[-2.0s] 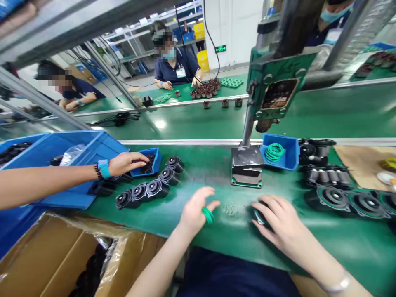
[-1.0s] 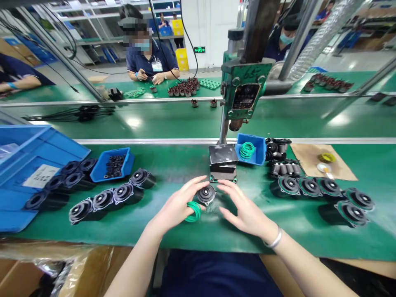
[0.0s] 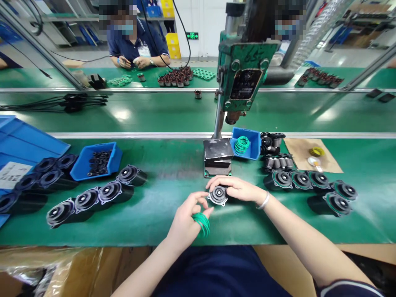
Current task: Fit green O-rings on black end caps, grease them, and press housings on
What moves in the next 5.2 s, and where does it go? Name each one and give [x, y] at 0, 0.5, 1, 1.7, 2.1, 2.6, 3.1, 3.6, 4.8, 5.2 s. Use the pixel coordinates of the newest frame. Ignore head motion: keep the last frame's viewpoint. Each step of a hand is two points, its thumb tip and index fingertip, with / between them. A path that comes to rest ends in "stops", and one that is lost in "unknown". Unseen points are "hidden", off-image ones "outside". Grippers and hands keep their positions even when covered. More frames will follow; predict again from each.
black end cap: [218, 195] [216, 194] [216, 194] [217, 194] [216, 192] [228, 204] [314, 199] [325, 196] stops
black end cap: [129, 174] [129, 174] [129, 174] [129, 174] [129, 174] [136, 175] [197, 194] [213, 201] [217, 198] [217, 197]
bunch of green O-rings: [202, 224] [209, 220] [199, 229] [196, 205] [199, 215] [141, 193] [189, 219] [203, 235] [198, 230] [201, 212]
green O-ring: hidden hidden [215, 209] [217, 199] hidden hidden hidden hidden hidden hidden
left hand: [211, 210]/[209, 198] [214, 206]/[219, 196] [198, 213]/[212, 197] [208, 196]/[212, 196] [210, 210]/[216, 209] [141, 177]/[131, 165] [199, 205]/[195, 184] [211, 217]/[205, 215] [205, 208]/[216, 194] [212, 201]/[215, 200]
right hand: [223, 191]/[212, 193] [217, 217]/[218, 217] [219, 214]/[225, 216] [220, 209]/[224, 198] [225, 205]/[220, 204] [226, 207]/[222, 195] [303, 196]/[310, 187] [220, 214]/[216, 191] [226, 208]/[228, 211] [225, 198]/[224, 198]

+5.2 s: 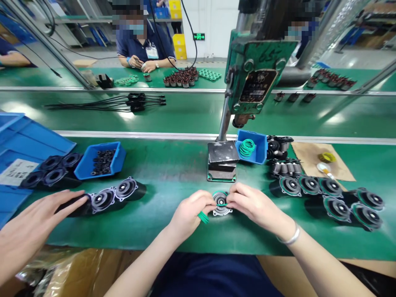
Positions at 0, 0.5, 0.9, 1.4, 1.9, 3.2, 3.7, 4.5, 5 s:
black end cap: [221, 204] [221, 203] [221, 203] [277, 210] [326, 206] stops
black end cap: [126, 189] [126, 189] [126, 189] [126, 189] [126, 192] [215, 204] [216, 204] [213, 204] [216, 209]
bunch of green O-rings: [204, 218] [203, 222] [201, 231] [176, 220] [134, 207] [190, 219] [204, 222] [193, 214] [197, 226]
green O-ring: hidden hidden hidden hidden hidden hidden hidden [215, 204] [217, 213]
left hand: [215, 207]/[218, 206] [217, 215]/[215, 210] [213, 217]/[215, 202] [186, 202]/[188, 194] [138, 195]/[128, 180] [198, 207]/[197, 193] [212, 209]/[216, 196] [209, 210]/[211, 196] [213, 224]/[209, 214]
right hand: [229, 204]/[228, 204] [228, 216]/[228, 207] [228, 216]/[225, 203] [276, 213]/[272, 202] [274, 208]/[276, 202] [213, 215]/[207, 194] [215, 226]/[217, 222] [225, 209]/[222, 207] [221, 226]/[223, 211]

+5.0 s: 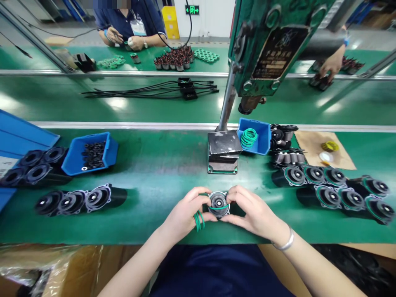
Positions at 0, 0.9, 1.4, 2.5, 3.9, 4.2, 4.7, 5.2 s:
black end cap: [218, 204] [250, 209] [316, 198] stops
black end cap: [98, 198] [98, 198] [98, 198] [156, 197] [220, 201] [220, 200] [260, 202] [277, 200]
black end cap: [72, 202] [72, 202] [72, 202] [72, 202] [72, 202] [72, 202] [72, 202] [93, 199]
bunch of green O-rings: [199, 220] [182, 226] [208, 223] [153, 216] [200, 225] [203, 229] [191, 227] [106, 216]
green O-ring: hidden hidden hidden [233, 198] [220, 211] hidden hidden hidden
left hand: [215, 218]/[211, 208] [187, 201]/[191, 193] [215, 204]/[221, 198] [171, 203]/[164, 184] [215, 215]/[212, 212] [213, 212]/[214, 208] [200, 210]/[202, 197] [106, 202]/[90, 189]
right hand: [225, 220]/[225, 205] [243, 210]/[240, 199] [237, 226]/[234, 213] [239, 198]/[244, 203] [228, 214]/[228, 211] [230, 214]/[225, 206] [259, 204]/[258, 194] [258, 207]/[258, 201]

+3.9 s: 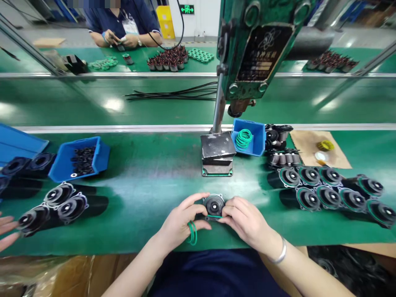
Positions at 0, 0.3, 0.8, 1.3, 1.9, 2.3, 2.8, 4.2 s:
black end cap: [214, 206] [214, 206] [255, 205] [272, 202] [294, 199] stops
black end cap: [73, 207] [73, 207] [73, 207] [81, 208] [104, 200] [159, 196] [212, 199] [213, 198]
bunch of green O-rings: [192, 233] [196, 236] [184, 235] [96, 225] [109, 223] [148, 221] [184, 221] [193, 219]
left hand: [208, 221]/[206, 218] [207, 218]/[208, 214] [193, 216]/[195, 202] [95, 211]/[77, 198] [113, 206]/[101, 187] [156, 207]/[159, 183] [193, 208]/[197, 186] [206, 211]/[209, 213]
right hand: [222, 219]/[222, 216] [224, 219]/[218, 211] [253, 208]/[252, 197] [253, 211]/[253, 204] [234, 214]/[230, 209] [225, 213]/[219, 201] [215, 214]/[212, 190] [222, 212]/[219, 210]

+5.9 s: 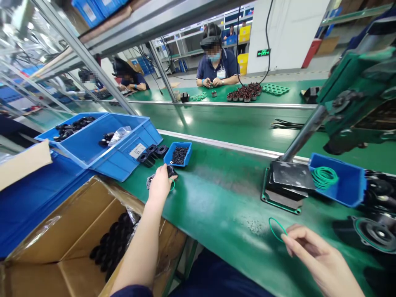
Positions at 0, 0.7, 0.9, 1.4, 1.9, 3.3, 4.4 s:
black end cap: [189, 183] [279, 227] [280, 229] [277, 229] [272, 229] [350, 238] [350, 238]
black end cap: [150, 182] [150, 182] [150, 182] [150, 182] [150, 182] [150, 182] [257, 225]
bunch of green O-rings: [243, 244] [259, 242] [257, 235] [249, 235] [236, 234] [281, 227] [266, 230]
right hand: [285, 239]/[291, 249] [297, 238]/[292, 235] [293, 236]/[289, 232] [285, 248]/[285, 239] [274, 242]/[270, 224] [290, 234]/[290, 233] [275, 237]/[272, 234]

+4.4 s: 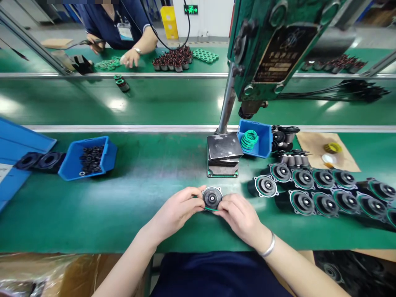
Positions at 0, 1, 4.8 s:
black end cap: [265, 186] [246, 185] hidden
black end cap: [212, 198] [249, 208] hidden
left hand: [199, 206]/[207, 210] [256, 224]/[264, 207] unknown
right hand: [219, 212]/[216, 210] [283, 181]/[281, 163] [369, 129]/[362, 130]

